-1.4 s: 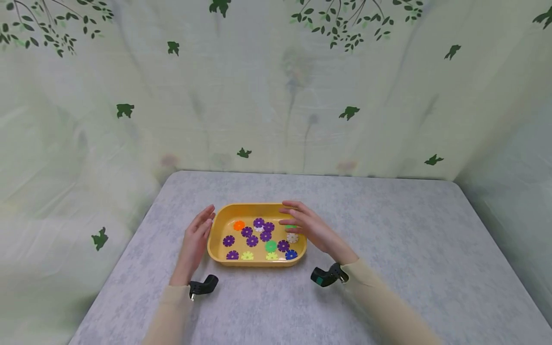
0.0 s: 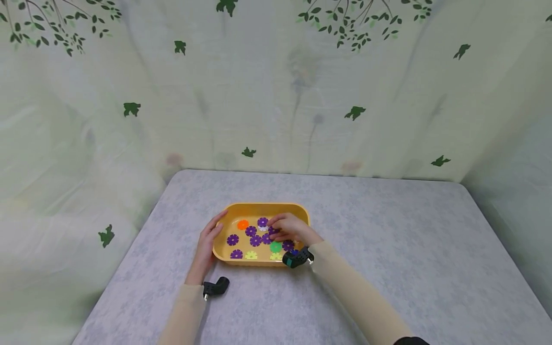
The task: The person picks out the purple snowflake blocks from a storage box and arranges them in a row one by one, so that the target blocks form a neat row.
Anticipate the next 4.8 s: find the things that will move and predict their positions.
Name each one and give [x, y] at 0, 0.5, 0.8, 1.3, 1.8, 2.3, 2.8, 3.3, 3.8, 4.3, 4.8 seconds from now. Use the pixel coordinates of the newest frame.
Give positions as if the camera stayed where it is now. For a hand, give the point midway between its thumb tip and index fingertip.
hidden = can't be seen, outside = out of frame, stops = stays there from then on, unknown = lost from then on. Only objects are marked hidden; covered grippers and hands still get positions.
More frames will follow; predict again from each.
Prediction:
purple snowflake block: [273, 229] [278, 224] [296, 219] [324, 231] [324, 242] stops
purple snowflake block: [267, 239] [267, 239] [267, 239] [267, 239] [267, 239] [267, 239] [267, 239] [267, 239] [261, 248] [259, 253] [261, 254]
right hand: [262, 225] [270, 218] [289, 214] [317, 226] [317, 237] [310, 221] [275, 219] [256, 228] [257, 235] [247, 247] [249, 250]

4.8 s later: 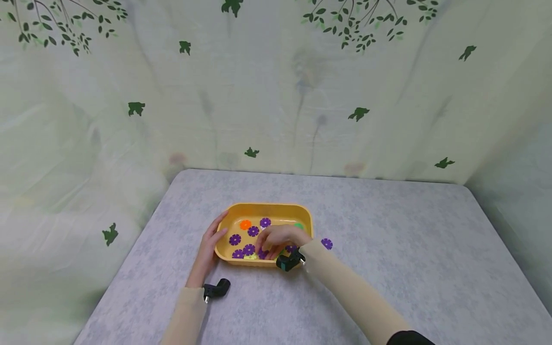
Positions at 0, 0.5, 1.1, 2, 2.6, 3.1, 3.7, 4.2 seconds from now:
purple snowflake block: [263, 254] [267, 238] [325, 227] [343, 246] hidden hidden [345, 246] [345, 246]
purple snowflake block: [291, 248] [291, 248] [291, 248] [291, 248] [291, 248] [291, 247] [286, 243] [282, 240]
right hand: [252, 250] [258, 233] [318, 222] [333, 233] [287, 222] [273, 232] [272, 237] [269, 236]

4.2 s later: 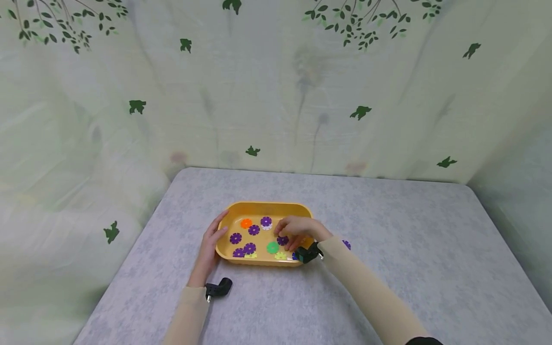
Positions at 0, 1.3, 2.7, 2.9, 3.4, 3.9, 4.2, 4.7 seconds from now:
purple snowflake block: [283, 240] [308, 221] [364, 248] stops
right hand: [270, 235] [299, 217] [339, 220] [318, 214] [264, 220] [244, 234] [239, 240] [244, 246]

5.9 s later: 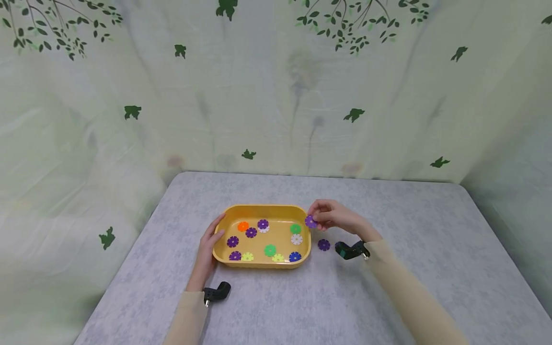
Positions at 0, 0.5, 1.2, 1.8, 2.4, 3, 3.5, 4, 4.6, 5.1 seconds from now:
purple snowflake block: [311, 221] [358, 233] [377, 249] stops
purple snowflake block: [263, 224] [263, 224] [263, 224] [263, 224] [263, 224] [263, 224] [267, 230] [274, 223] [322, 214] [374, 229]
right hand: [302, 216] [349, 228] [367, 241] [313, 218] [264, 213] [253, 221] [255, 228] [261, 222] [310, 212] [363, 225]

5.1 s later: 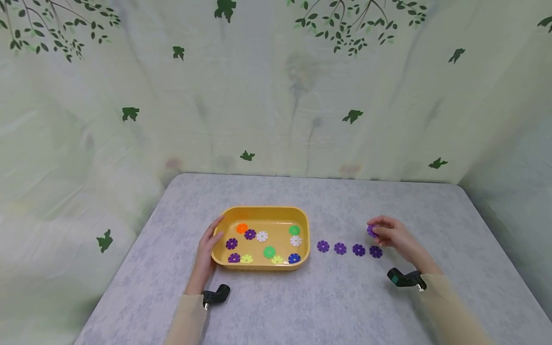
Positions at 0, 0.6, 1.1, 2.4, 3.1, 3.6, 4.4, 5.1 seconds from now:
purple snowflake block: [373, 230] [392, 250] stops
purple snowflake block: [250, 234] [250, 234] [250, 234] [250, 234] [252, 234] [254, 234] [303, 217] [383, 232]
right hand: [362, 226] [380, 244] [377, 235] [243, 224] [240, 230] [244, 231] [293, 213] [373, 228]

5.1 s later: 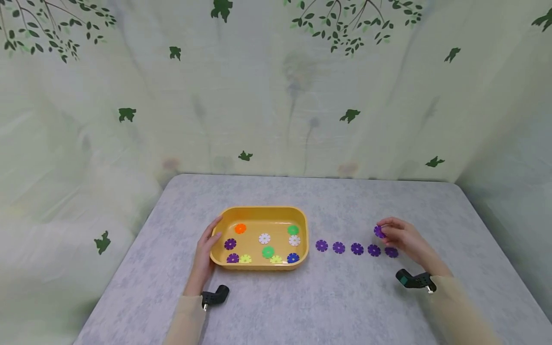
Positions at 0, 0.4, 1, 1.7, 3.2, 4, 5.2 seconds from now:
purple snowflake block: [380, 231] [409, 248] [408, 253] stops
right hand: [371, 227] [399, 242] [394, 239] [308, 218] [223, 252] [227, 259] [232, 254]

